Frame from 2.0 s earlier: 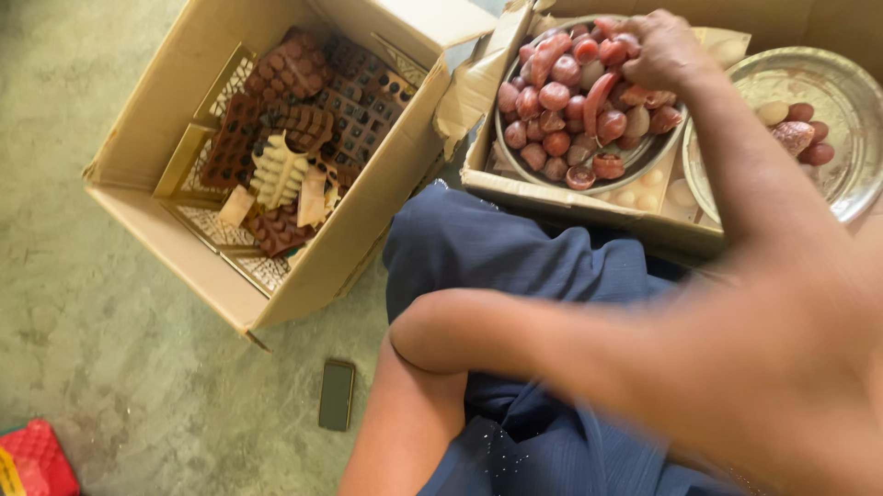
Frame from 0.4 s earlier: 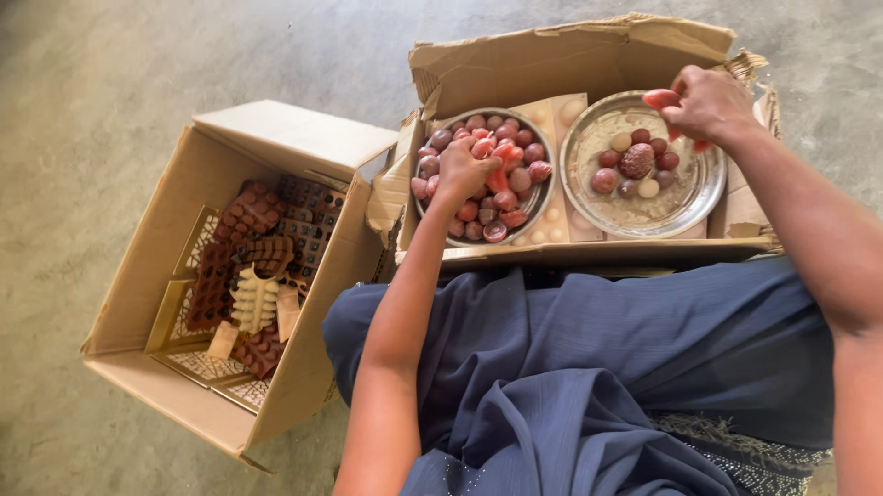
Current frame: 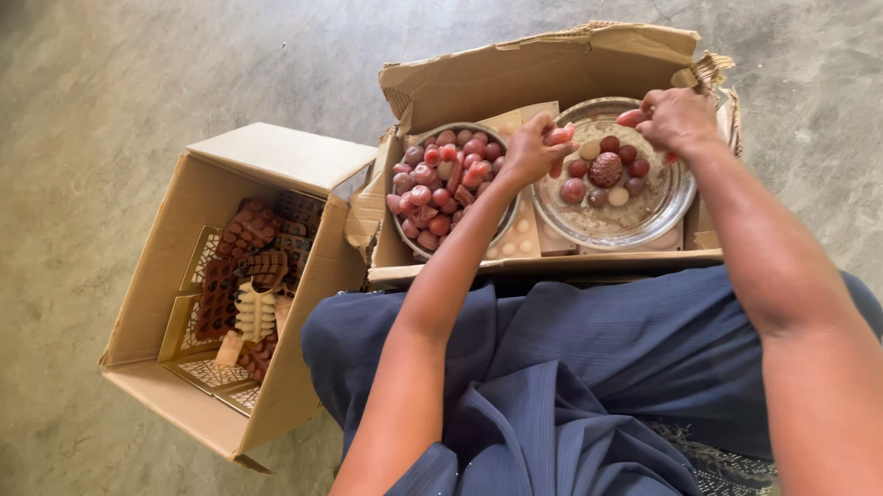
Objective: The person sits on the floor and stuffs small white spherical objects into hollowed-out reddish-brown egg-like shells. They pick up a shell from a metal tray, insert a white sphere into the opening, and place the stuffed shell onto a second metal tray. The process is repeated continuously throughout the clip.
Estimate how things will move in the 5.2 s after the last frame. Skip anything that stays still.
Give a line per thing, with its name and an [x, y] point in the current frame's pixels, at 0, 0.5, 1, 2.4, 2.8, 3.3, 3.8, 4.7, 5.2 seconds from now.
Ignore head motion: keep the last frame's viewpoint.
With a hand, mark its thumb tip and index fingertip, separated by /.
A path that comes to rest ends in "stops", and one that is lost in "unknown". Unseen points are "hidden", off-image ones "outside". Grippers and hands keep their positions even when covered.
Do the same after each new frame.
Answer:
long red curved piece: [640, 118] [618, 149] [629, 169] hidden hidden hidden hidden hidden [627, 159]
long red curved piece: [559, 136] [566, 134] [583, 116] [574, 139] [576, 140] hidden hidden hidden [572, 147]
long red curved piece: hidden hidden hidden [549, 145] [552, 150] [574, 151] [549, 146] [550, 165] [547, 165]
long red curved piece: hidden hidden hidden hidden hidden [542, 151] [521, 162] [542, 183] [535, 179]
left hand: [573, 146]/[553, 139] [572, 151]/[552, 135] [569, 91]/[572, 123] [556, 160]/[547, 155] [558, 163]/[551, 156] [566, 149]/[563, 147] [537, 168]/[544, 158] [543, 196]/[536, 179] [537, 188]/[535, 168]
right hand: [634, 127]/[643, 122] [624, 156]/[628, 141] [600, 142]/[588, 127] [598, 145]/[590, 128] [612, 144]/[593, 136] [577, 129]/[569, 126] [559, 149]/[553, 137] [569, 168]/[559, 165] [558, 190]/[565, 186]

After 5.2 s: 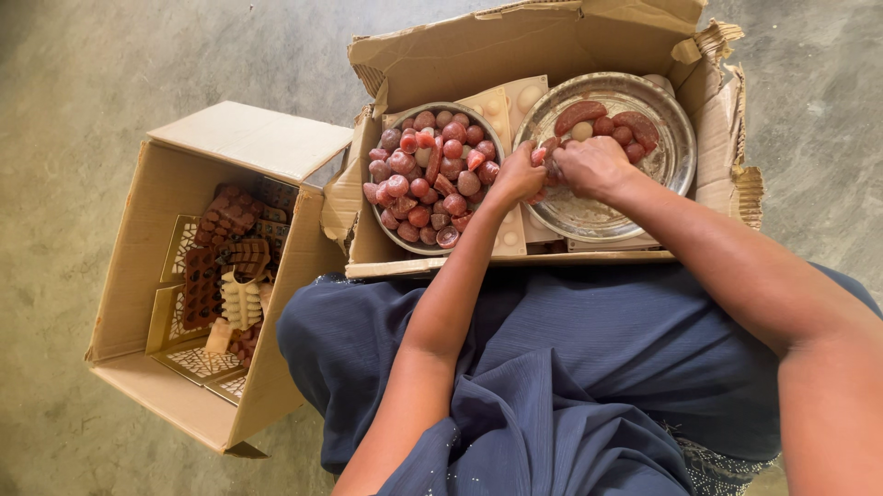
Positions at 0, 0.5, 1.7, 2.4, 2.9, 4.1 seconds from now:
long red curved piece: [538, 157] [545, 154] [404, 143] hidden hidden [554, 182]
left hand: [540, 168]/[538, 144] [549, 167]/[546, 139] [418, 158]/[418, 147] [433, 185]/[431, 170] [469, 175]/[457, 157] [577, 179]/[576, 176]
right hand: [562, 171]/[571, 165] [600, 144]/[601, 136] [566, 162]/[563, 133] [462, 165]/[456, 150] [610, 173]/[610, 154] [612, 183]/[612, 164]

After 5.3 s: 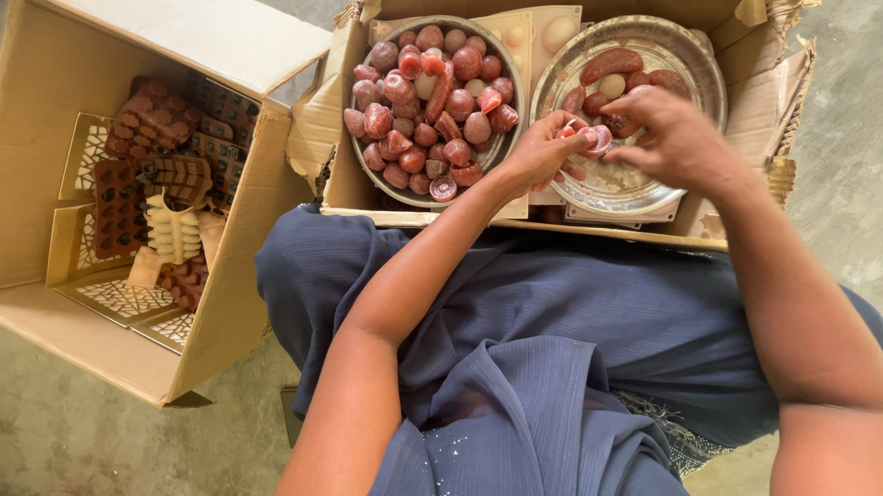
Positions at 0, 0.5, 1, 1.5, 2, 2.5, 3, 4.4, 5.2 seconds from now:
long red curved piece: [570, 149] [568, 135] [580, 155] [599, 153] [595, 129] [613, 97] hidden hidden [603, 125]
long red curved piece: [440, 91] [440, 91] [440, 91] [440, 91] [440, 91] [440, 91] hidden [549, 89] hidden
reddish egg-shaped shell: [596, 139] [649, 97] stops
left hand: [591, 136]/[586, 132] [595, 137]/[579, 127] [582, 142]/[582, 130] [585, 150]/[581, 133] [599, 157]/[595, 137] [614, 141]/[606, 153] [454, 51]/[449, 28] [526, 103]/[536, 77] [503, 67]/[498, 52]
right hand: [611, 154]/[610, 117] [657, 155]/[668, 131] [640, 157]/[659, 135] [623, 157]/[614, 133] [601, 147]/[603, 116] [621, 115]/[626, 88] [592, 141]/[604, 111] [561, 95]/[558, 78] [654, 65]/[664, 70]

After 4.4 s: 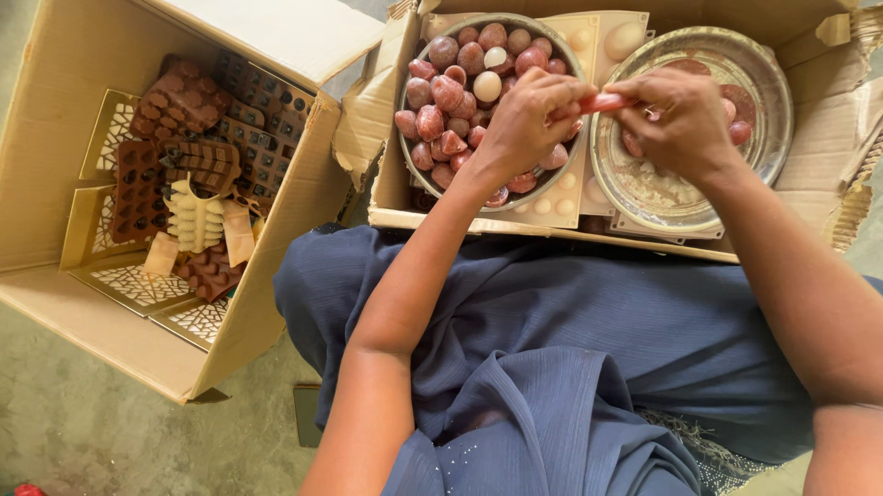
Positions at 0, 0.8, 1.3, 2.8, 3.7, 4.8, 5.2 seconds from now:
long red curved piece: [602, 102] hidden hidden [675, 85] stops
white egg-shaped piece: hidden hidden hidden [523, 74] [694, 108] [698, 105] [699, 104]
left hand: [575, 115]/[589, 89] [556, 76]/[553, 60] [468, 49]/[473, 41] [519, 109]/[529, 54] [620, 117]/[635, 98] [641, 122]/[645, 110] [625, 146]/[638, 108]
right hand: [611, 108]/[610, 91] [704, 81]/[714, 86] [672, 105]/[675, 105] [598, 137]/[607, 106] [708, 117]/[706, 92] [682, 152]/[681, 129] [671, 166]/[694, 161]

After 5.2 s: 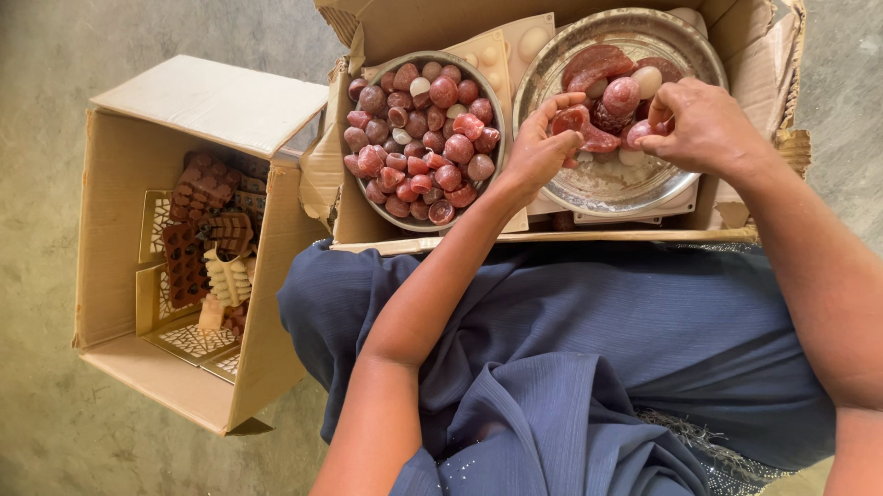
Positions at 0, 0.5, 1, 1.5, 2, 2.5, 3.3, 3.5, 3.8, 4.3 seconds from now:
round reddish shell: [568, 123] [576, 118] [587, 125] [600, 133] [602, 126] [585, 135] stops
left hand: [578, 137]/[583, 98] [578, 126]/[574, 108] [583, 140]/[594, 122] [593, 151]/[605, 128] [590, 140]/[596, 129] [567, 106]/[563, 77] [572, 105]/[565, 81] [511, 134]/[489, 76] [479, 147]/[476, 102] [526, 149]/[517, 115]
right hand: [638, 143]/[661, 132] [632, 133]/[654, 117] [630, 127]/[651, 116] [635, 120]/[621, 83] [637, 119]/[625, 75] [633, 122]/[625, 78] [628, 121]/[629, 81] [629, 120]/[632, 77] [620, 118]/[619, 80] [533, 152]/[527, 116]

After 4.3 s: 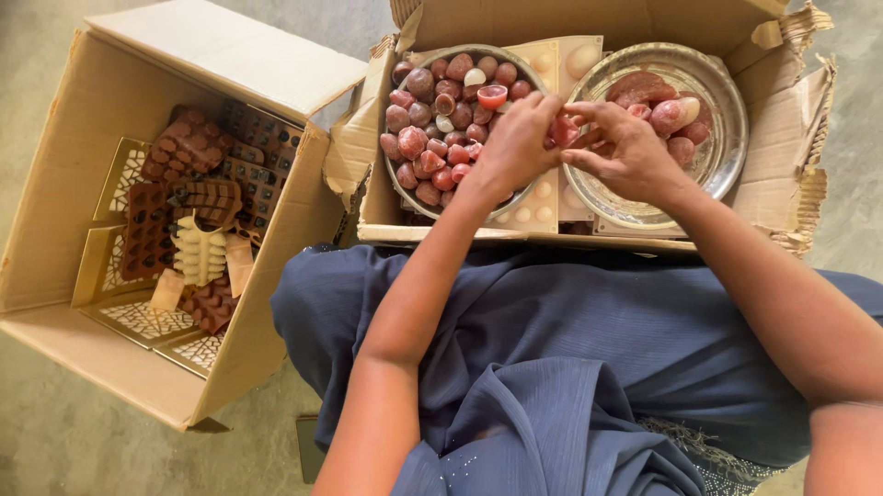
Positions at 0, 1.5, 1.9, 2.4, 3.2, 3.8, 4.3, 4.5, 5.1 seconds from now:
small red shell: [563, 131] [678, 78] stops
pinkish-brown egg shell: [524, 148] [524, 148] [524, 148] [524, 148] [527, 145] [604, 135] [656, 188] [657, 187] hidden
left hand: [560, 149]/[559, 114] [510, 75]/[506, 71] [516, 70]/[503, 76] [502, 115]/[500, 107] [502, 118]/[501, 118] [572, 137]/[567, 124] [602, 166]/[605, 155] [603, 172]/[608, 152] [658, 146]/[650, 134]
right hand: [572, 151]/[571, 117] [690, 83]/[682, 64] [668, 92]/[680, 79] [661, 86]/[670, 71] [539, 173]/[530, 148] [607, 147]/[609, 135] [628, 174]/[654, 182] [631, 185]/[649, 178] [656, 179]/[655, 137]

